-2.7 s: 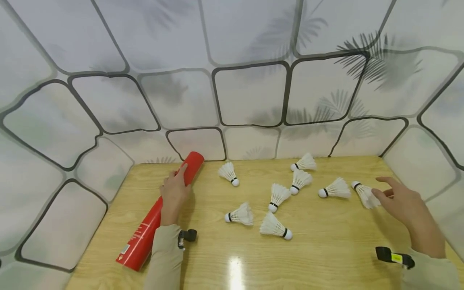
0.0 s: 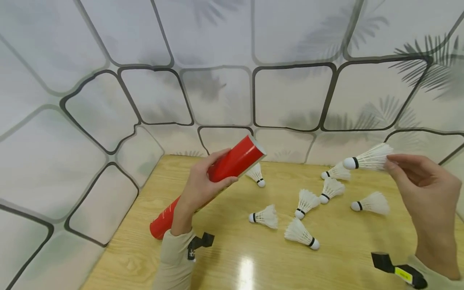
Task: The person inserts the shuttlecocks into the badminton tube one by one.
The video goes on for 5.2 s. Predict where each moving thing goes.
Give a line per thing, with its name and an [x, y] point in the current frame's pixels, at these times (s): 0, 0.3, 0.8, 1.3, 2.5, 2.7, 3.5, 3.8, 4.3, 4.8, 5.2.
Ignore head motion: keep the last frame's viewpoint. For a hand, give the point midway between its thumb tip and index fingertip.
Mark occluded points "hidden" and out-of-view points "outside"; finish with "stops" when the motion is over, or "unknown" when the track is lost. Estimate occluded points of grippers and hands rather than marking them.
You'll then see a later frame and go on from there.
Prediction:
red shuttlecock tube: [207, 188] [209, 188] [216, 189] [219, 188] [230, 192] [231, 193] [233, 194] [233, 194] [232, 194] [218, 190] [208, 192]
white feather shuttlecock: [370, 159] [362, 154] [349, 153] [330, 152] [296, 158] [294, 158] [292, 159] [291, 159] [290, 158] hidden hidden
left hand: [234, 164] [238, 166] [245, 169] [246, 169] [260, 174] [262, 175] [264, 177] [265, 178] [264, 177] [248, 167] [239, 163]
right hand: [388, 160] [381, 158] [371, 159] [351, 159] [307, 169] [301, 171] [296, 174] [295, 173] [294, 171] [317, 163] [340, 161]

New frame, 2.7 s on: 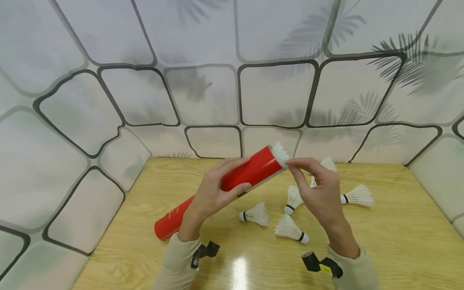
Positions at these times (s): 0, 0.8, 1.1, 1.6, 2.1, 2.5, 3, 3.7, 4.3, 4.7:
red shuttlecock tube: [220, 193] [221, 192] [221, 193] [221, 193] [206, 190] [196, 192] stops
white feather shuttlecock: [357, 197] [357, 197] [357, 197] [357, 197] [357, 197] [357, 197] [357, 197] [357, 197] [350, 200] [348, 198]
left hand: [250, 172] [252, 175] [253, 176] [252, 175] [236, 166] [227, 162] [225, 161] [228, 163] stops
right hand: [288, 167] [283, 170] [282, 170] [281, 167] [303, 158] [325, 156] [356, 164] [362, 183] [354, 186] [352, 185]

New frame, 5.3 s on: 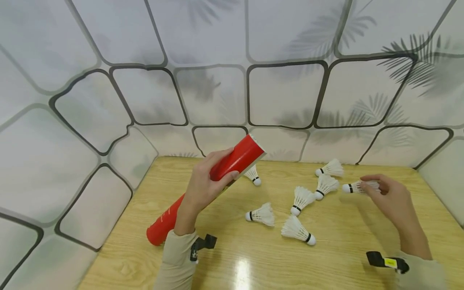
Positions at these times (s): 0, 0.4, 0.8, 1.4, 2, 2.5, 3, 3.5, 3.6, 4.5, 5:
red shuttlecock tube: [206, 190] [207, 190] [208, 191] [217, 191] [226, 192] [229, 193] [228, 193] [231, 194] [231, 195] [217, 192] [202, 191]
white feather shuttlecock: [360, 187] [360, 180] [360, 171] [358, 154] [335, 148] [310, 152] [300, 154] [297, 155] [297, 154] hidden hidden
left hand: [236, 162] [238, 163] [240, 163] [247, 168] [256, 172] [258, 174] [260, 175] [263, 177] [264, 177] [248, 167] [234, 161]
right hand: [360, 181] [362, 174] [358, 165] [356, 153] [337, 153] [313, 159] [299, 165] [293, 167] [293, 166] [294, 164] [276, 181]

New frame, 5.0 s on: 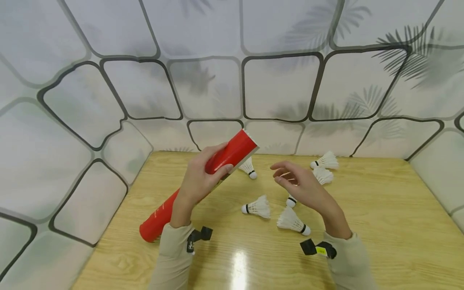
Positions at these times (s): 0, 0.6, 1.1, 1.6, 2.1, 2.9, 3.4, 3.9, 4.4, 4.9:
red shuttlecock tube: [199, 186] [198, 186] [199, 186] [199, 187] [204, 186] [213, 189] [219, 189] [224, 190] [229, 190] [229, 190]
white feather shuttlecock: [257, 208] [257, 208] [255, 206] [260, 194] [279, 178] [303, 158] [309, 153] [309, 151] [296, 153] [293, 153]
left hand: [230, 156] [230, 156] [231, 156] [232, 156] [234, 157] [246, 163] [253, 166] [259, 169] [263, 172] [264, 173]
right hand: [272, 174] [258, 196] [251, 202] [256, 192] [275, 176] [302, 157] [309, 154] [310, 153] [297, 156] [294, 159]

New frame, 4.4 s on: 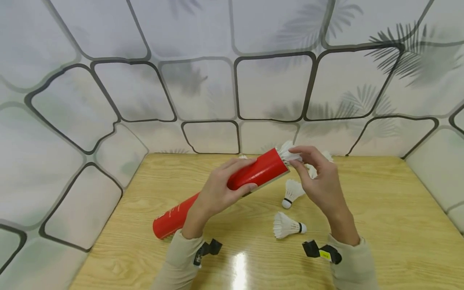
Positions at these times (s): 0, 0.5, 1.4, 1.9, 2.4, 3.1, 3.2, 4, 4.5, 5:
red shuttlecock tube: [222, 193] [222, 193] [222, 192] [211, 191] [180, 193] [164, 197] [165, 197] [165, 197] [171, 195] [175, 193]
white feather shuttlecock: [243, 158] [243, 158] [243, 158] [243, 158] [243, 158] [243, 158] [243, 158] [239, 174] [246, 170] [248, 167]
left hand: [256, 174] [257, 174] [257, 175] [246, 168] [213, 157] [195, 156] [195, 156] [197, 157] [201, 156] [205, 156]
right hand: [291, 157] [287, 160] [283, 162] [288, 160] [277, 162] [249, 159] [248, 159] [244, 175] [248, 171] [257, 163]

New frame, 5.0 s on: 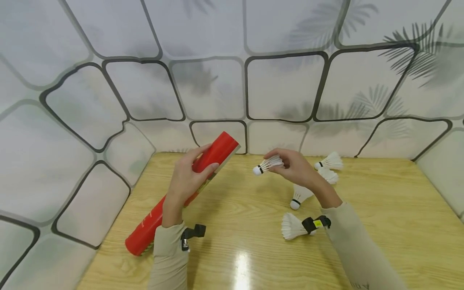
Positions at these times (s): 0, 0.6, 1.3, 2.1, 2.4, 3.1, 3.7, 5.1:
red shuttlecock tube: [184, 193] [196, 191] [214, 191] [229, 191] [232, 191] [232, 191] [231, 191] [216, 188]
white feather shuttlecock: [268, 165] [284, 161] [312, 155] [315, 151] [308, 151] [298, 152] [300, 158] hidden
left hand: [215, 155] [227, 157] [245, 164] [262, 174] [265, 176] [265, 176] [265, 178] [248, 166]
right hand: [266, 163] [283, 165] [309, 160] [314, 157] [304, 161] [295, 163] [292, 163] [301, 226]

